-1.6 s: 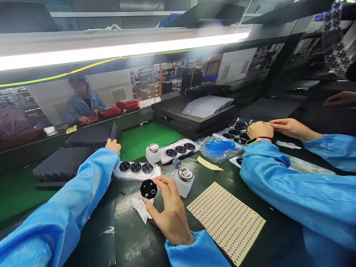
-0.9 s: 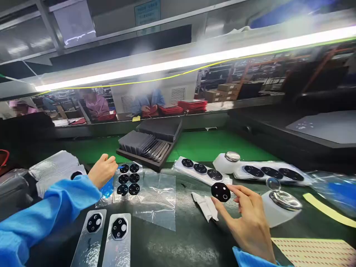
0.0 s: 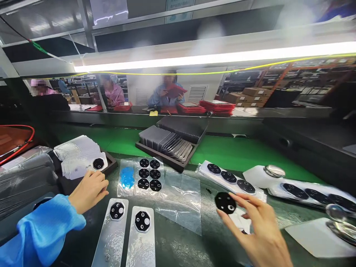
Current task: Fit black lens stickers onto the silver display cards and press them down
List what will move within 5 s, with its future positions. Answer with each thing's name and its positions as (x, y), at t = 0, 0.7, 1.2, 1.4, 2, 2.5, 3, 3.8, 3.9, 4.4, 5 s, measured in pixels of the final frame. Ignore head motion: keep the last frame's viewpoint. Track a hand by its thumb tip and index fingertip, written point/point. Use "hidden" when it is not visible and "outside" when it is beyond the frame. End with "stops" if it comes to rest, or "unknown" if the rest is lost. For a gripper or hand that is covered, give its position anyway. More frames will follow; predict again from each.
black round lens sticker: (225, 202) (179, 185) (176, 187) (171, 192) (175, 189) (174, 188) (174, 190) (173, 190) (173, 190) (173, 190) (156, 210)
silver display card: (141, 239) (141, 239) (141, 239) (142, 241) (148, 235) (151, 222) stops
left hand: (103, 187)/(105, 191) (138, 188)/(141, 181) (139, 242)/(142, 206) (138, 246)/(144, 207) (142, 234)/(149, 210) (149, 216)/(152, 206) stops
right hand: (223, 211)/(228, 194) (176, 190)/(182, 180) (175, 193)/(177, 182) (172, 197)/(173, 185) (174, 196)/(175, 182) (175, 194)/(176, 182) (174, 196)/(175, 183) (175, 195)/(175, 183) (174, 196)/(175, 183) (174, 196)/(174, 183) (161, 219)/(157, 201)

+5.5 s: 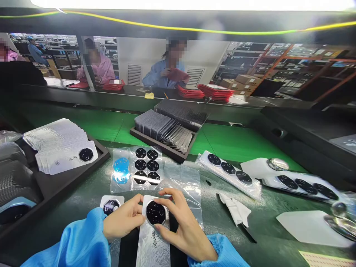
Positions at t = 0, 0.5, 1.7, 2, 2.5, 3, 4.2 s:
left hand: (151, 222)/(152, 210) (151, 220)/(152, 209) (151, 208)/(152, 209) (154, 214)/(155, 207) (153, 212)/(155, 208) (152, 213)/(150, 213) (152, 210)/(149, 213)

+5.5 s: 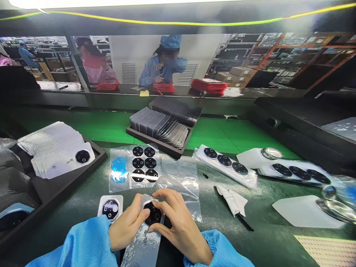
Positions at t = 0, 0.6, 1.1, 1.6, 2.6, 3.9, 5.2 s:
black round lens sticker: (152, 213) (151, 214) (147, 205) (146, 206) (163, 221) (83, 158) (83, 158)
silver display card: (144, 237) (142, 238) (141, 228) (140, 230) (156, 235) (68, 164) (68, 164)
black round lens sticker: (151, 175) (151, 175) (151, 175) (151, 175) (151, 175) (150, 176) (160, 174)
silver display card: (108, 222) (108, 222) (108, 222) (108, 222) (108, 222) (104, 233) (146, 227)
left hand: (148, 208)/(148, 209) (147, 203)/(148, 208) (143, 197)/(145, 200) (153, 217)/(148, 200) (162, 241)/(152, 235) (108, 230)/(110, 200) (145, 224)/(142, 195)
right hand: (148, 224)/(153, 208) (146, 226)/(154, 207) (158, 197)/(153, 199) (157, 199)/(156, 202) (163, 210)/(162, 220) (153, 181)/(151, 173) (161, 179)/(159, 166)

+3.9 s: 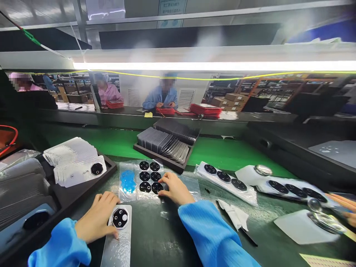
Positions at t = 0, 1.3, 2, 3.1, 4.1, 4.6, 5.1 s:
black round lens sticker: (157, 188) (167, 184) (177, 194) (176, 197) (175, 198) (165, 208) (165, 209)
silver display card: (117, 237) (156, 230) (161, 219) (161, 220) (162, 221) (163, 225) (163, 226)
left hand: (120, 235)/(122, 207) (156, 225)/(152, 203) (158, 214)/(157, 197) (157, 212)/(157, 196) (158, 213)/(157, 198) (161, 218)/(161, 203) (162, 218)/(161, 203)
right hand: (160, 192)/(159, 185) (168, 189)/(166, 177) (178, 201)/(177, 189) (178, 204)/(176, 192) (177, 206)/(175, 193) (170, 218)/(165, 200) (170, 219)/(164, 201)

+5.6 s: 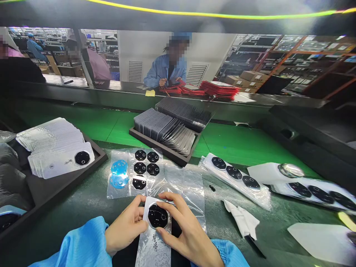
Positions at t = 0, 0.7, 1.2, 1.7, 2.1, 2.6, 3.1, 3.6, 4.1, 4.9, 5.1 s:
silver display card: (154, 237) (154, 237) (154, 237) (153, 238) (154, 237) (155, 237) (154, 237) (154, 239) (153, 240) (148, 242) (148, 242)
left hand: (155, 226)/(155, 204) (154, 228)/(154, 208) (156, 226)/(155, 205) (158, 223)/(154, 205) (155, 225)/(154, 206) (155, 226)/(154, 205) (158, 220)/(155, 205) (154, 209)/(151, 206) (154, 210)/(148, 208) (153, 216)/(153, 206) (154, 217)/(154, 209)
right hand: (163, 225)/(157, 206) (163, 227)/(157, 208) (164, 227)/(157, 208) (167, 225)/(163, 206) (164, 225)/(158, 207) (163, 226)/(157, 206) (163, 226)/(158, 207) (163, 229)/(156, 209) (162, 229)/(154, 210) (155, 233)/(154, 213) (154, 234)/(154, 214)

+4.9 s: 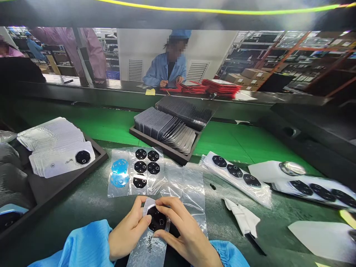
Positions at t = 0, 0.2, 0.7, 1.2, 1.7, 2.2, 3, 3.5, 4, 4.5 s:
black round lens sticker: (157, 219) (157, 219) (156, 218) (154, 215) (150, 216) (153, 218) (155, 220) stops
silver display card: (149, 240) (149, 240) (147, 241) (147, 238) (144, 242) (146, 243) (149, 242) (156, 241) (161, 242) (161, 243)
left hand: (153, 214)/(154, 205) (155, 216)/(154, 208) (153, 210)/(153, 206) (150, 206)/(151, 203) (158, 224)/(148, 203) (157, 229)/(150, 198) (154, 220)/(154, 200) (151, 206)/(144, 213) (153, 213)/(155, 199) (150, 214)/(153, 201)
right hand: (156, 231)/(155, 211) (154, 232)/(154, 212) (152, 240)/(154, 203) (165, 204)/(158, 204) (161, 208)/(156, 210) (163, 206)/(160, 209) (163, 210)/(160, 215) (159, 217)/(157, 215) (161, 212)/(158, 213) (159, 212)/(161, 216)

